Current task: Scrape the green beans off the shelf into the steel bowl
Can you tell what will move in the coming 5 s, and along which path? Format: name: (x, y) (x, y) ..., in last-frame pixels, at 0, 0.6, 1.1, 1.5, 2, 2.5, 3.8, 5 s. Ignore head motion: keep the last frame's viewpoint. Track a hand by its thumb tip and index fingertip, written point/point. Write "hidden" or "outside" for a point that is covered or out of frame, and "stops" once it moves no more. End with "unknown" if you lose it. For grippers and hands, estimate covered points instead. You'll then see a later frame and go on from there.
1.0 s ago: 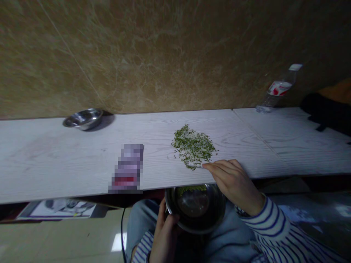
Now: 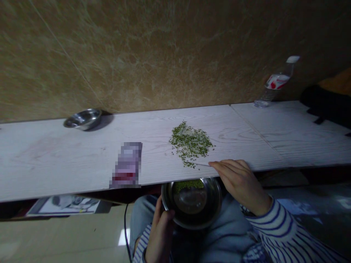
large steel bowl: (191, 202) (196, 202) (196, 203) (195, 203) (195, 203) (195, 203) (195, 203) (201, 208)
small knife: (204, 165) (205, 170) (203, 169) (203, 166) (201, 170) (199, 168) (196, 173) (199, 168)
left hand: (172, 207)/(166, 189) (176, 208)/(171, 189) (176, 208)/(170, 187) (174, 209)/(168, 188) (176, 208)/(170, 188) (175, 209)/(169, 188) (175, 208)/(171, 188) (179, 213)/(176, 192)
right hand: (220, 170)/(209, 164) (221, 175)/(210, 169) (218, 176)/(207, 170) (217, 172)/(206, 166) (217, 176)/(206, 170) (213, 173)/(203, 167) (210, 182)/(199, 173) (214, 177)/(203, 169)

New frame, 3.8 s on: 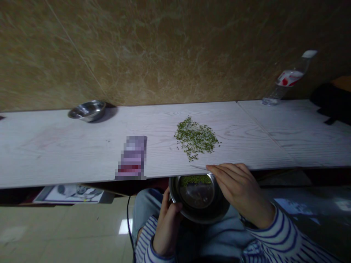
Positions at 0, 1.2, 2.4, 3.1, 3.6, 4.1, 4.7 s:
large steel bowl: (199, 197) (205, 203) (201, 200) (199, 200) (198, 200) (195, 199) (190, 198)
small knife: (202, 168) (206, 163) (206, 160) (201, 160) (202, 158) (198, 162) (188, 161)
left hand: (180, 201)/(175, 182) (183, 206)/(180, 186) (180, 204)/(175, 186) (179, 204)/(174, 186) (178, 204)/(173, 186) (174, 202)/(171, 185) (169, 202)/(166, 184)
right hand: (217, 177)/(205, 168) (221, 172)/(210, 164) (218, 166)/(209, 159) (213, 167)/(204, 160) (214, 166)/(206, 158) (211, 166)/(201, 160) (201, 168)/(190, 162)

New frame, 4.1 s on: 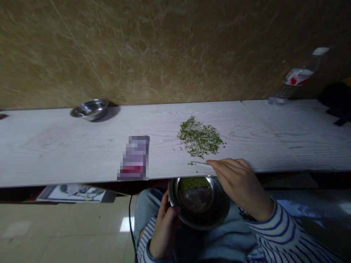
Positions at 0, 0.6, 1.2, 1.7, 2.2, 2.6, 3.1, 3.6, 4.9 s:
large steel bowl: (199, 202) (194, 201) (197, 203) (195, 202) (195, 201) (190, 198) (194, 200) stops
small knife: (202, 164) (192, 163) (204, 164) (191, 150) (188, 113) (194, 110) (188, 120) (191, 122) (189, 134)
pile of green beans: (200, 137) (200, 137) (200, 137) (200, 137) (200, 137) (200, 137) (199, 138) (198, 138) (195, 144)
left hand: (178, 205)/(174, 187) (173, 204)/(168, 186) (174, 208)/(172, 188) (173, 205)/(170, 188) (171, 205)/(169, 187) (168, 201)/(167, 186) (171, 201)/(168, 185) (174, 203)/(171, 186) (172, 203)/(167, 185)
right hand: (216, 168)/(205, 162) (205, 170)/(195, 164) (218, 173)/(207, 165) (204, 154)/(196, 149) (197, 111)/(194, 111) (200, 109)/(197, 108) (195, 119)/(191, 120) (198, 121)/(193, 121) (195, 131)/(189, 133)

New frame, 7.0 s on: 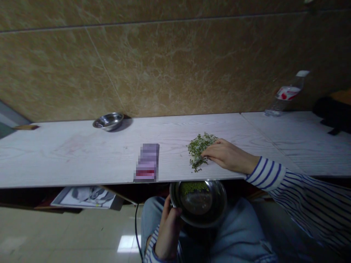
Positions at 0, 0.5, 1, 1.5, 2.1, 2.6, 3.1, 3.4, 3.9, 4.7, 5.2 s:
small knife: (201, 160) (203, 164) (201, 167) (199, 169) (200, 168) (204, 169) (197, 168) (194, 180) (201, 169) (206, 156) (204, 161)
right hand: (209, 157)/(201, 158) (214, 169)/(205, 164) (212, 172)/(203, 167) (211, 173)/(202, 168) (213, 174)/(203, 168) (217, 176)/(208, 170) (209, 175)/(201, 168) (208, 186)/(198, 179) (213, 174)/(205, 167) (217, 161)/(208, 155) (216, 167)/(207, 161)

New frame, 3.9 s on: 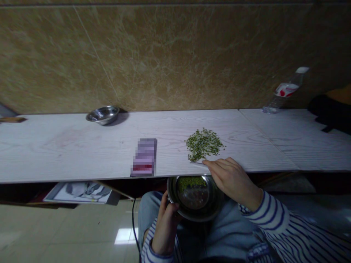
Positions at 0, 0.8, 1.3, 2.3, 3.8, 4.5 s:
small knife: (200, 164) (204, 151) (203, 156) (198, 161) (189, 164) (195, 165)
right hand: (211, 168)/(203, 162) (215, 156)/(207, 150) (214, 162)/(205, 156) (213, 167)/(201, 160) (201, 166)/(192, 164) (207, 172)/(197, 166)

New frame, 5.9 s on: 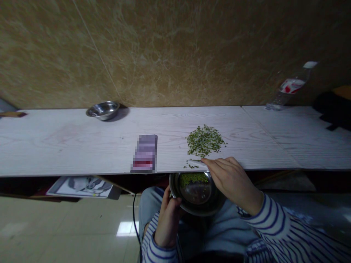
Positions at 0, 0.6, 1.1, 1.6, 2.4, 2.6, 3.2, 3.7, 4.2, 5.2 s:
large steel bowl: (197, 192) (196, 192) (195, 192) (194, 191) (199, 194) (203, 197) (207, 191) (207, 189) (199, 189) (200, 190)
small knife: (198, 161) (194, 160) (196, 159) (191, 162) (199, 170) (211, 164) (234, 159) (218, 156) (200, 142) (199, 151)
left hand: (179, 197)/(175, 182) (178, 197)/(173, 181) (178, 196)/(173, 182) (177, 195)/(173, 181) (182, 199)/(177, 183) (186, 202)/(180, 185) (192, 194)/(184, 179) (191, 188)/(185, 175) (183, 188)/(175, 176) (183, 189)/(176, 176)
right hand: (210, 169)/(200, 161) (205, 166)/(196, 158) (206, 162)/(198, 155) (204, 167)/(194, 162) (213, 176)/(202, 170) (226, 171)/(215, 165) (248, 166)/(238, 158) (230, 161)/(221, 154) (210, 146)/(202, 142) (210, 157)/(202, 152)

